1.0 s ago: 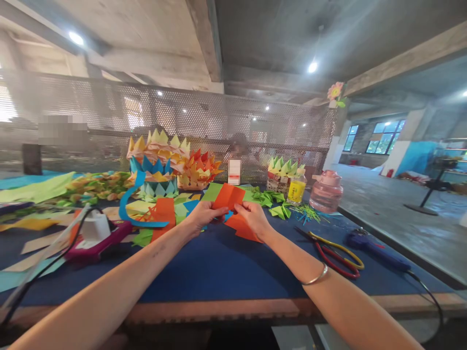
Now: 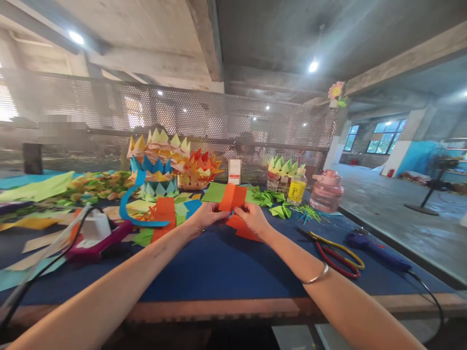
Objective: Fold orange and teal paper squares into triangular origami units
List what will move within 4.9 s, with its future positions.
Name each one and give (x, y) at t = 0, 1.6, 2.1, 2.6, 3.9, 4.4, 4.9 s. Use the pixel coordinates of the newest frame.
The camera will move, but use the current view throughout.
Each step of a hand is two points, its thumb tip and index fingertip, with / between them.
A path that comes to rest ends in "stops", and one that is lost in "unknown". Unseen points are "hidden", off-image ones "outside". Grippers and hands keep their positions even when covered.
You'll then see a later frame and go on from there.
left hand: (230, 207)/(230, 206) (227, 202)/(226, 202) (226, 201)/(227, 201) (227, 201)/(227, 200) (225, 198)/(227, 199) (228, 203)/(230, 203) unknown
right hand: (231, 207)/(231, 205) (228, 212)/(228, 209) (226, 214)/(226, 213) (225, 214)/(225, 213) (226, 217)/(227, 216) (227, 213)/(227, 211) (236, 200)/(237, 195)

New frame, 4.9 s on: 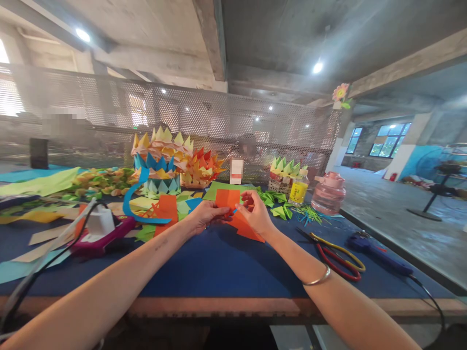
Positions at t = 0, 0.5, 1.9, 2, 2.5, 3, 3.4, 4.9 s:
right hand: (238, 200)/(239, 195) (235, 203)/(235, 198) (234, 210)/(228, 210) (233, 211)/(229, 210) (233, 207)/(234, 206) (234, 205)/(236, 206) (235, 204)/(237, 205) (233, 206)/(232, 205)

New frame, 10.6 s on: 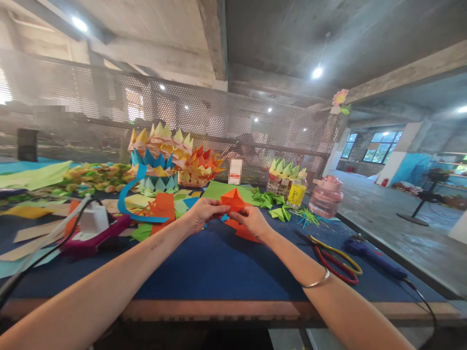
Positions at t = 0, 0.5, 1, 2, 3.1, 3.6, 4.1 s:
orange paper square: (233, 201) (232, 201) (233, 201) (232, 201) (229, 201) (228, 200) (229, 216)
right hand: (228, 213)/(228, 214) (229, 213)/(230, 213) (229, 213)/(229, 213) (228, 212)/(228, 211) (226, 214)/(226, 213) (235, 208)/(230, 203) (230, 219)/(233, 220)

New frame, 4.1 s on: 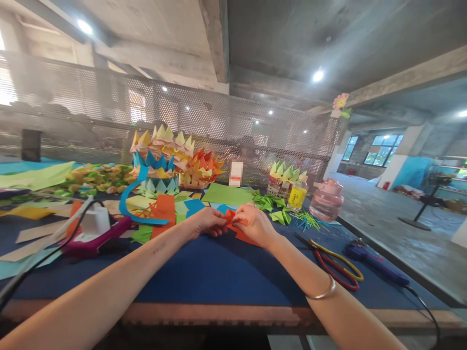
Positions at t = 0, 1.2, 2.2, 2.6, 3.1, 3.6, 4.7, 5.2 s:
orange paper square: (230, 219) (239, 236) (239, 237) (239, 235) (241, 237) stops
right hand: (231, 222)/(234, 223) (244, 242)/(243, 245) (242, 240)/(249, 242) (240, 239)/(249, 242) (242, 236)/(249, 240) (242, 235)/(253, 241) (251, 236)/(250, 232) (242, 231)/(244, 234)

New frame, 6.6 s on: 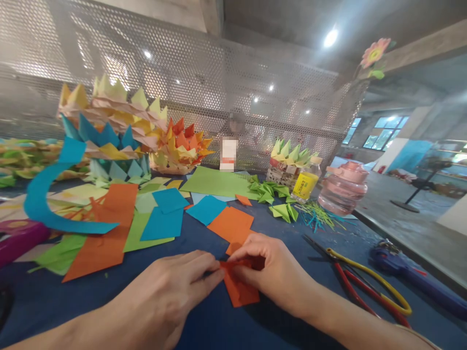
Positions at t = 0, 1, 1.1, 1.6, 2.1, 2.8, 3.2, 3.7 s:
left hand: (189, 287)/(228, 282) (190, 292)/(225, 275) (192, 291)/(225, 275) (190, 297)/(227, 278) (193, 300)/(231, 279) (191, 300)/(224, 285) (187, 298)/(224, 279) unknown
right hand: (236, 271)/(226, 268) (235, 271)/(230, 282) (236, 270)/(233, 282) (254, 287)/(238, 294) (264, 279)/(256, 300) (254, 285)/(235, 282) (253, 287)/(248, 291) (243, 290)/(252, 293)

